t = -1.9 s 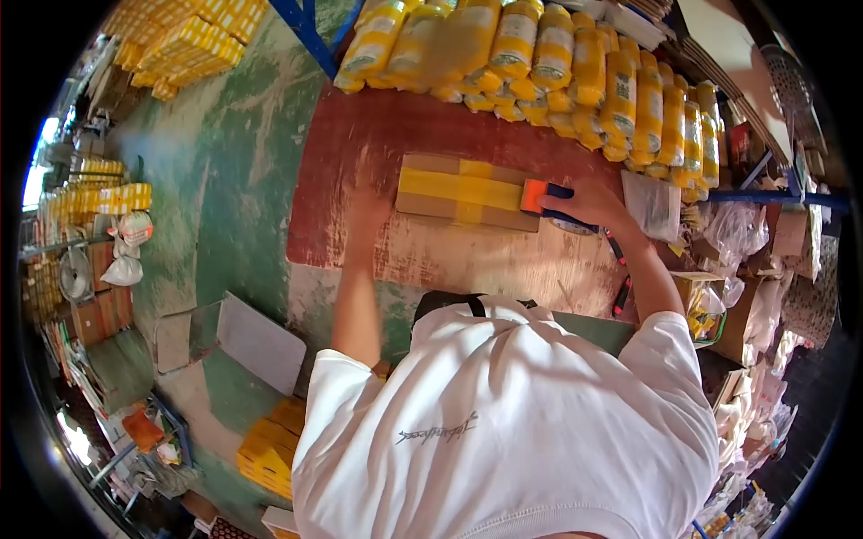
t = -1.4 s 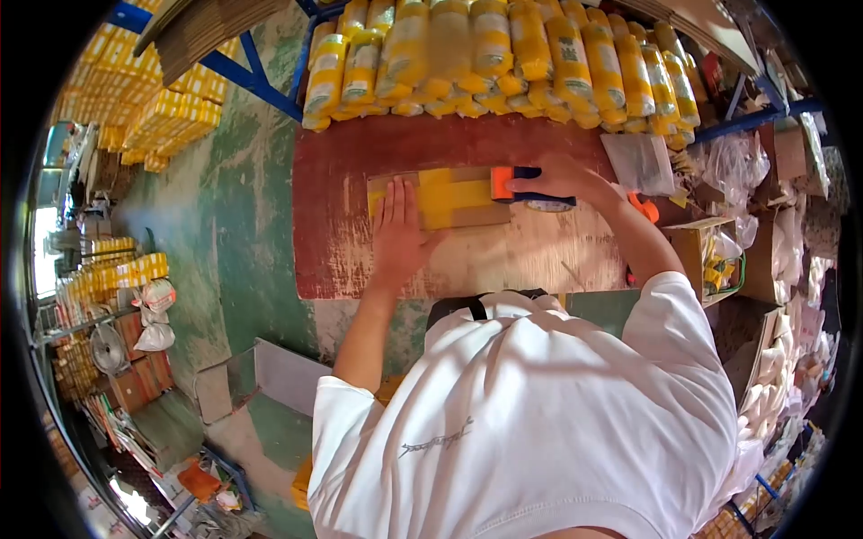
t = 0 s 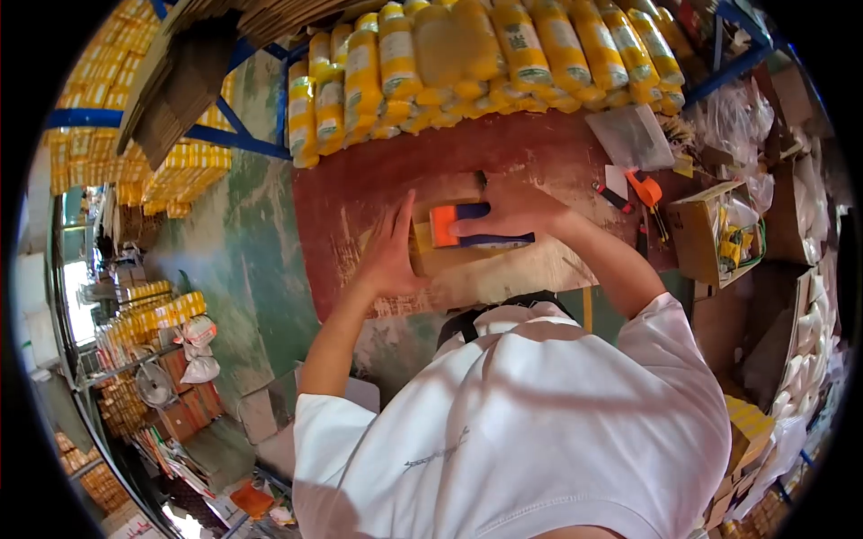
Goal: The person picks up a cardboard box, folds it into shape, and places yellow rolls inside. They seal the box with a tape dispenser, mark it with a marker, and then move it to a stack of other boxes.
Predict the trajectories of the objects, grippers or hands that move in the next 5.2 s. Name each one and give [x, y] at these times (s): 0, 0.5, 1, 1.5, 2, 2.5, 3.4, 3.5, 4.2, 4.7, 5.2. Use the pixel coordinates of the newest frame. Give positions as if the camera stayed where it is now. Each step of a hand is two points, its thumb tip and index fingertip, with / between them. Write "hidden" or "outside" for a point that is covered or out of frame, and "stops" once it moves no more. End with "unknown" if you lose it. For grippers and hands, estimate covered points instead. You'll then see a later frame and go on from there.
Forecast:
cardboard box with yellow tape: [458, 237] [422, 257] [408, 258] [408, 257] [420, 250] [447, 246] [429, 249] [432, 249] [437, 243] [439, 242] [451, 248]
orange and blue tape dispenser: [472, 225] [350, 273] [431, 253] [451, 248] [523, 230] [517, 228] [413, 259] [415, 259] [511, 231] [548, 218] [565, 226]
left hand: [431, 272]/[407, 192] [374, 288]/[337, 247] [380, 286]/[335, 251] [448, 273]/[400, 231] [479, 264]/[456, 211] [463, 268]/[441, 202] [417, 286]/[370, 244] [427, 281]/[382, 236] [474, 263]/[430, 214] [516, 250]/[487, 186] [484, 271]/[464, 199]
right hand: [454, 233]/[473, 213] [358, 277]/[382, 251] [436, 256]/[465, 228] [451, 251]/[488, 227] [509, 237]/[542, 218] [502, 235]/[523, 227] [411, 259]/[442, 216] [412, 263]/[445, 218] [495, 233]/[509, 204] [527, 222]/[552, 213] [542, 231]/[550, 234]

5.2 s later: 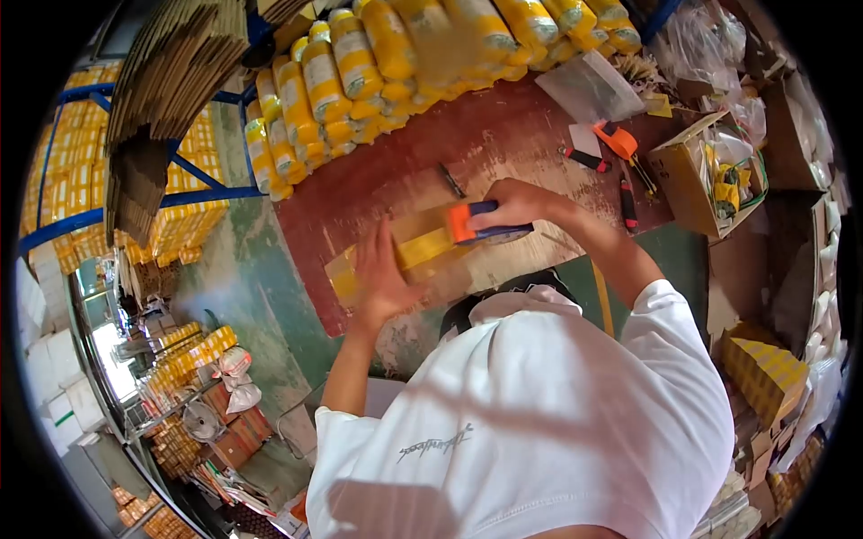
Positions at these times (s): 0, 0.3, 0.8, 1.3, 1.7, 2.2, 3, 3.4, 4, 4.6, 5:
cardboard box with yellow tape: [402, 257] [398, 264] [368, 270] [345, 283] [352, 281] [358, 276] [363, 275] [374, 270] [373, 272] [389, 259] [412, 250]
orange and blue tape dispenser: [483, 222] [378, 258] [322, 291] [334, 290] [372, 269] [437, 241] [505, 228] [542, 189] stops
left hand: [428, 277]/[385, 216] [364, 303]/[318, 253] [344, 310]/[295, 282] [358, 305]/[313, 280] [383, 294]/[338, 263] [420, 280]/[380, 237] [426, 239]/[417, 216] [486, 278]/[484, 281] [310, 280]/[333, 276] [382, 309]/[393, 296] [428, 304]/[436, 291]
right hand: [473, 227]/[494, 223] [370, 266]/[404, 237] [323, 299]/[340, 272] [336, 296]/[358, 265] [374, 279]/[405, 248] [430, 249]/[468, 223] [498, 229]/[501, 225] [547, 198]/[551, 189] [408, 214]/[418, 245] [391, 210]/[400, 208] [436, 176]/[444, 166]

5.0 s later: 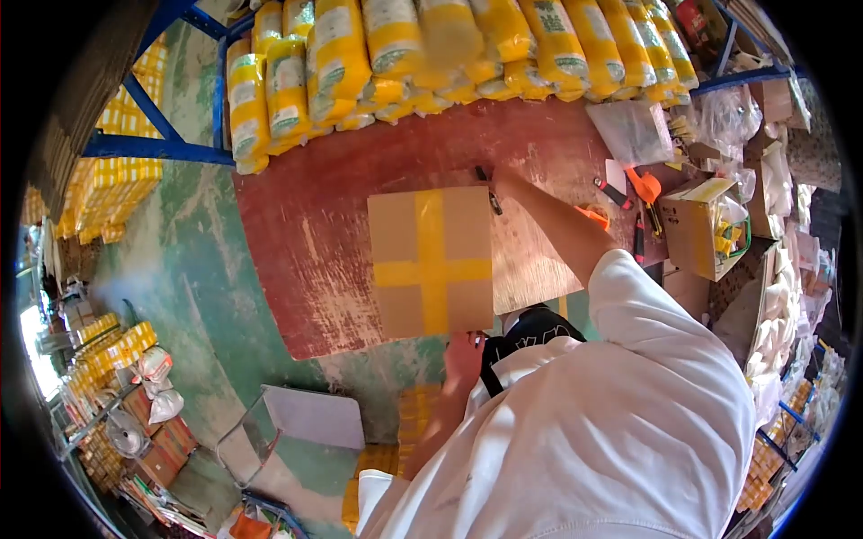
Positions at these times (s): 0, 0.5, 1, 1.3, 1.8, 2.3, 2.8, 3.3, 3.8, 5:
cardboard box with yellow tape: [431, 264] [434, 265] [433, 265] [433, 265] [433, 265] [433, 265] [433, 265] [433, 265] [433, 265] [531, 369]
black marker: [488, 190] [521, 199] [549, 288] [581, 265] [472, 239] [538, 193] [545, 310] [564, 312] [530, 228] hidden
black marker cap: hidden hidden [515, 294] [457, 299] [394, 304] [389, 309] [481, 301] [519, 311] hidden hidden
left hand: [460, 332]/[467, 316] [471, 307]/[466, 300] [503, 304]/[496, 294] [371, 320]/[370, 321] [401, 298]/[397, 293] [398, 306]/[386, 297] [490, 309]/[483, 292] [520, 314]/[516, 297] [394, 319]/[397, 309] [460, 367]/[451, 341]
right hand: [475, 181]/[480, 171] [521, 200]/[514, 193] [543, 297]/[536, 289] [562, 250]/[565, 257] [468, 240]/[472, 231] [532, 191]/[533, 188] [542, 295]/[536, 299] [551, 303]/[545, 306] [531, 252]/[517, 222] [558, 389]/[560, 350]

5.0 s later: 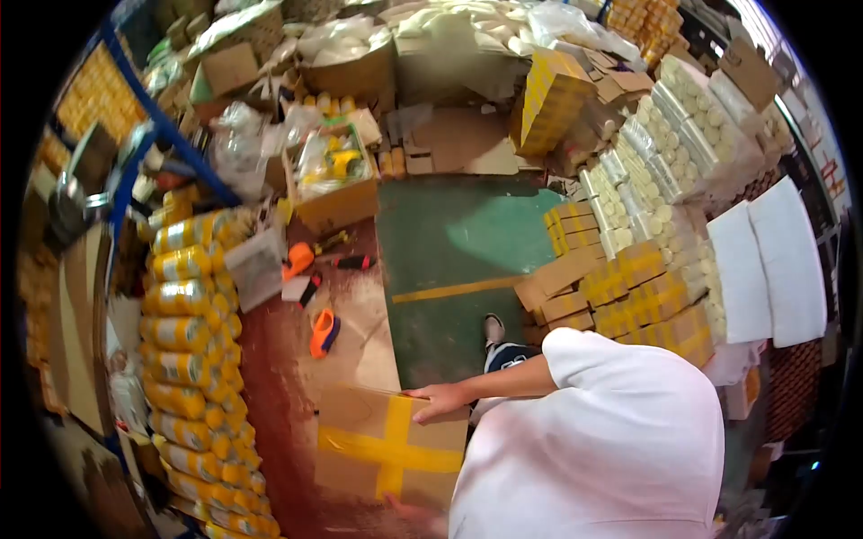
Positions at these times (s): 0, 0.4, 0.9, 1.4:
cardboard box with yellow tape: [391, 449] [506, 234] [576, 102] [587, 52]
left hand: [390, 493]/[384, 484] [459, 275]/[463, 267] [540, 97]/[542, 106] [560, 45]/[561, 54]
right hand: [416, 424]/[402, 400] [541, 237]/[525, 219] [600, 128]/[595, 123] [604, 63]/[599, 62]

